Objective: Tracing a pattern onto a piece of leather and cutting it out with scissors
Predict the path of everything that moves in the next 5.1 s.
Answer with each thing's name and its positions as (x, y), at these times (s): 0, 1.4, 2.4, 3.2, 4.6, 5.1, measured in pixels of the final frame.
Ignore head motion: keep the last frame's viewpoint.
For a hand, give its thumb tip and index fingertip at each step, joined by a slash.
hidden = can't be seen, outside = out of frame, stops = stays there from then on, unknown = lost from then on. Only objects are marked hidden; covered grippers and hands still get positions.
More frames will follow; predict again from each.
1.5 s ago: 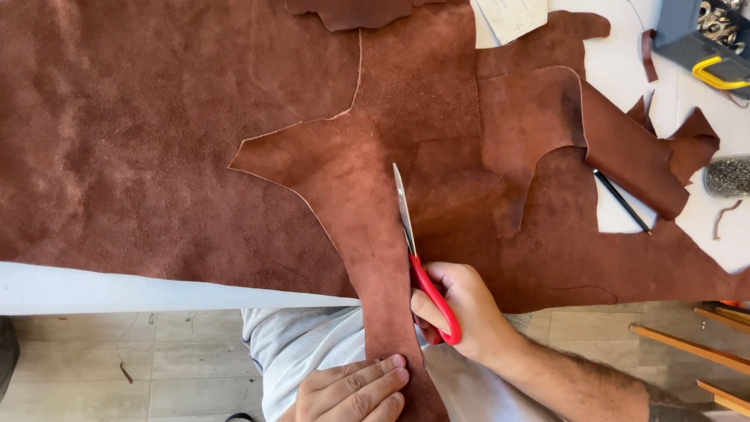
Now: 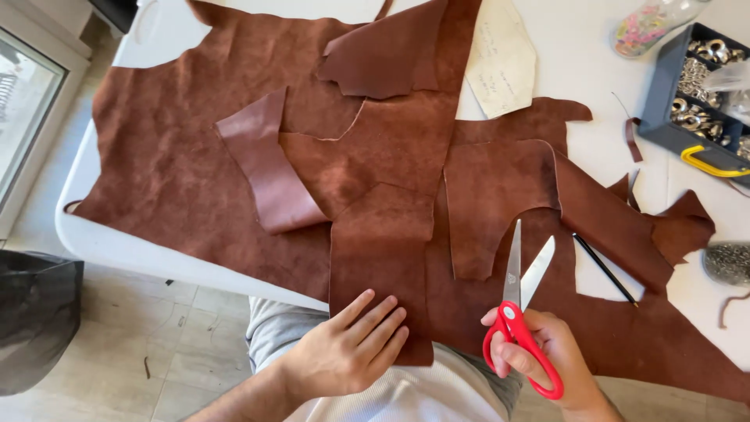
red-handled scissors: (511, 314) (402, 280) (399, 279) (389, 274) (370, 257) (370, 256)
angular cut-out leather panel: (379, 270) (275, 247) stops
irregular leather piece with folded-over ends: (381, 147) (311, 176) (311, 176) (306, 176) stops
left hand: (387, 347)/(402, 329) (331, 245)/(330, 243) (331, 244)/(331, 260) (329, 246)/(329, 255) (323, 250)/(324, 257) (323, 249)/(324, 257)
right hand: (499, 346)/(486, 330) (400, 315)/(408, 308) (397, 310)/(410, 305) (387, 304)/(399, 297) (374, 293)/(391, 277) (368, 283)/(380, 285)

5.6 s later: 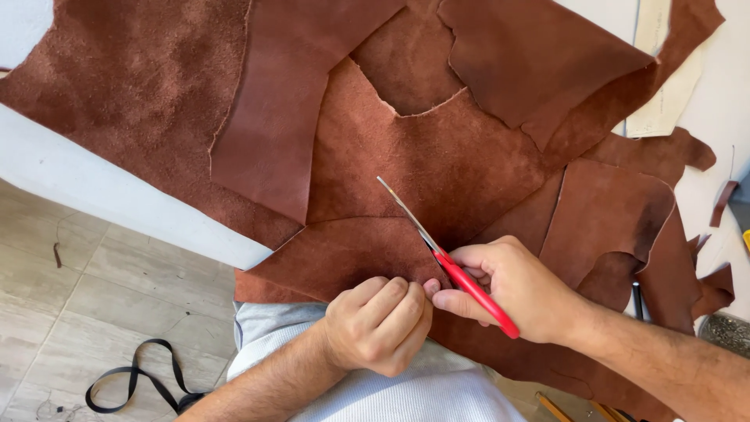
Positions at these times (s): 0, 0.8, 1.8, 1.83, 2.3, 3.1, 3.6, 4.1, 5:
red-handled scissors: (443, 258) (462, 228) (464, 219) (458, 219) (456, 216) (433, 229) (420, 226) (394, 227) (386, 224)
angular cut-out leather panel: (346, 256) (337, 257) (336, 257) (334, 258) (336, 258) (322, 270) stops
irregular leather piece with folded-over ends: (416, 158) (414, 160) (417, 154) (418, 156) (416, 154) (412, 159) (413, 161) (406, 151) (400, 150)
left hand: (435, 294)/(428, 295) (425, 302)/(439, 287) (413, 298)/(432, 276) (413, 298)/(432, 277) (407, 296)/(426, 284) (403, 300)/(423, 284) (400, 305)/(423, 288) (402, 308)/(421, 293) (399, 307)/(419, 295)
right hand: (429, 301)/(460, 303) (479, 271)/(508, 251) (494, 256)/(506, 227) (489, 257)/(499, 228) (480, 244)/(494, 229) (463, 265)/(464, 237) (451, 246)/(467, 233) (427, 259)/(450, 225) (414, 252)/(438, 227)

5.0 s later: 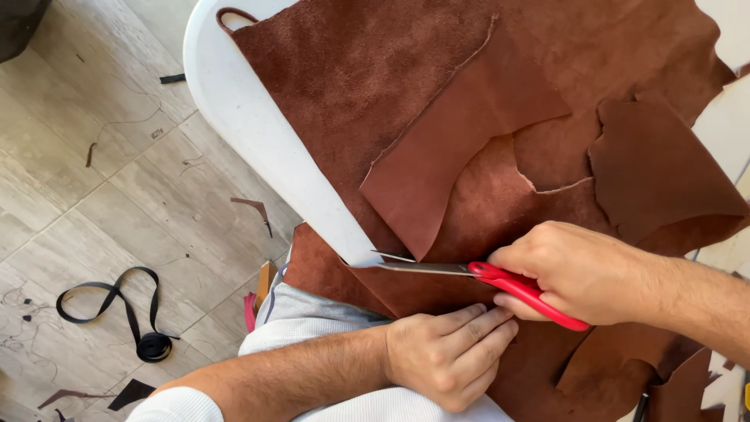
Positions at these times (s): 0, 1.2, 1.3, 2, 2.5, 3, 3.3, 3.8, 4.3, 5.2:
red-handled scissors: (480, 270) outside outside (561, 392) (553, 390) stops
angular cut-out leather panel: (416, 291) outside outside outside outside (582, 248) (596, 263) (584, 275) outside (721, 123)
irregular leather piece with folded-over ends: (521, 211) (697, 400) stops
left hand: (492, 355)/(500, 347) outside unknown
right hand: (496, 304)/(529, 291) outside outside outside/(603, 419) outside outside (710, 328)/(729, 311) (672, 340)/(698, 325) outside outside

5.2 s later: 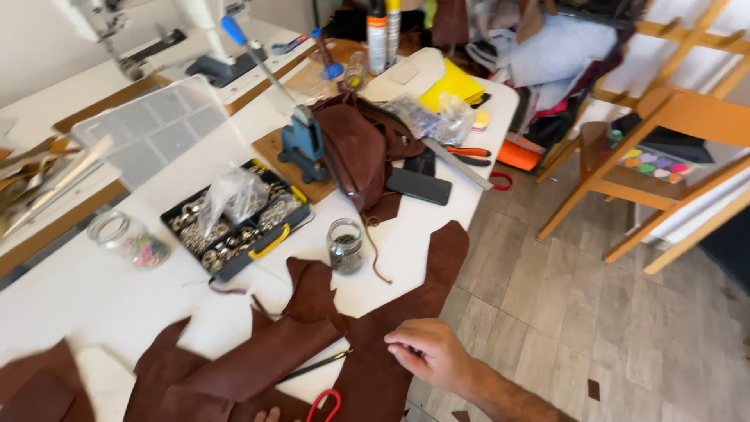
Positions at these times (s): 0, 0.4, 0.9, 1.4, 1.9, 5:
red-handled scissors: (321, 409) outside (163, 368) (173, 334) stops
large cream paper pattern: (404, 76) (404, 76) (404, 76) (404, 76) (404, 76) (489, 93)
left hand: (334, 360)/(324, 323) outside (151, 392)/(150, 375) outside outside unknown
right hand: (388, 344)/(387, 341) (420, 344)/(418, 340) (375, 328)/(369, 335) (287, 421)/(293, 412) outside (521, 71)/(521, 64)

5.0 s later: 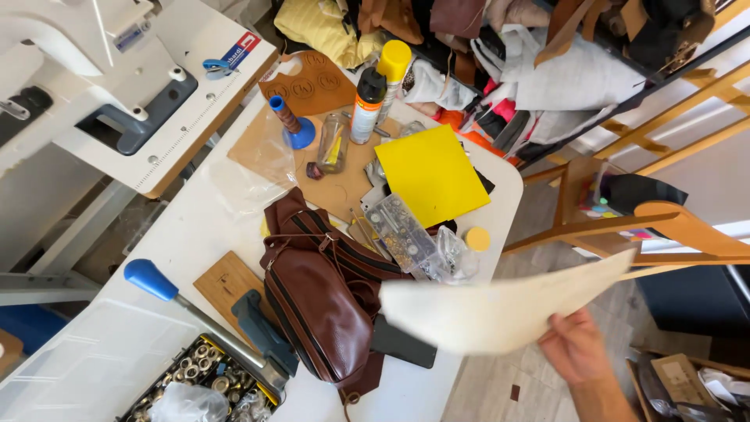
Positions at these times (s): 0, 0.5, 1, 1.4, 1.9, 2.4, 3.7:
large cream paper pattern: (504, 311) outside outside outside outside stops
right hand: (549, 320)/(549, 290) outside outside outside outside outside outside

